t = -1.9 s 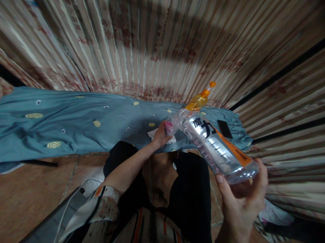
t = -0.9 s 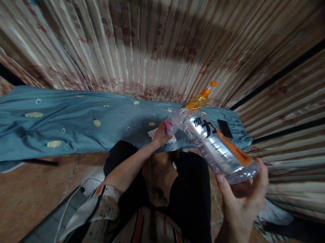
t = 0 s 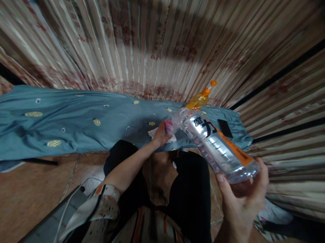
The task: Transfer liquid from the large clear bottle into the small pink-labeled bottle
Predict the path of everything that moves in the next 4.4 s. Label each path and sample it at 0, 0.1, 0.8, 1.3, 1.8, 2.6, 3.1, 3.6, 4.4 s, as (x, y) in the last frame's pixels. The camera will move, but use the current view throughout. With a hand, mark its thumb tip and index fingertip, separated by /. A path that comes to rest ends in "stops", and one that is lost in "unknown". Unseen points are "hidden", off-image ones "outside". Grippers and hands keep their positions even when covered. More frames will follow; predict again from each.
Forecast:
right hand: (208, 170)/(254, 156) (208, 170)/(254, 156) (208, 170)/(254, 156) (208, 171)/(254, 157) (207, 171)/(255, 157) (208, 170)/(256, 156) (208, 170)/(256, 156) (210, 169)/(264, 158) (208, 171)/(256, 157)

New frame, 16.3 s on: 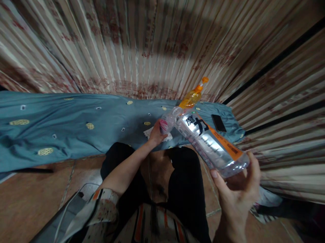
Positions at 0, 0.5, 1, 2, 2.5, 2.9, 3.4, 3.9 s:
large clear bottle with silver and orange label: (210, 141) (207, 141) (206, 142) (207, 141) (207, 141) (205, 141) (203, 141) (200, 142)
right hand: (202, 168)/(246, 151) (200, 167)/(241, 151) (201, 166)/(240, 150) (201, 165)/(240, 148) (203, 165)/(240, 149) (201, 165)/(238, 149) (200, 164)/(236, 149) (199, 164)/(235, 149)

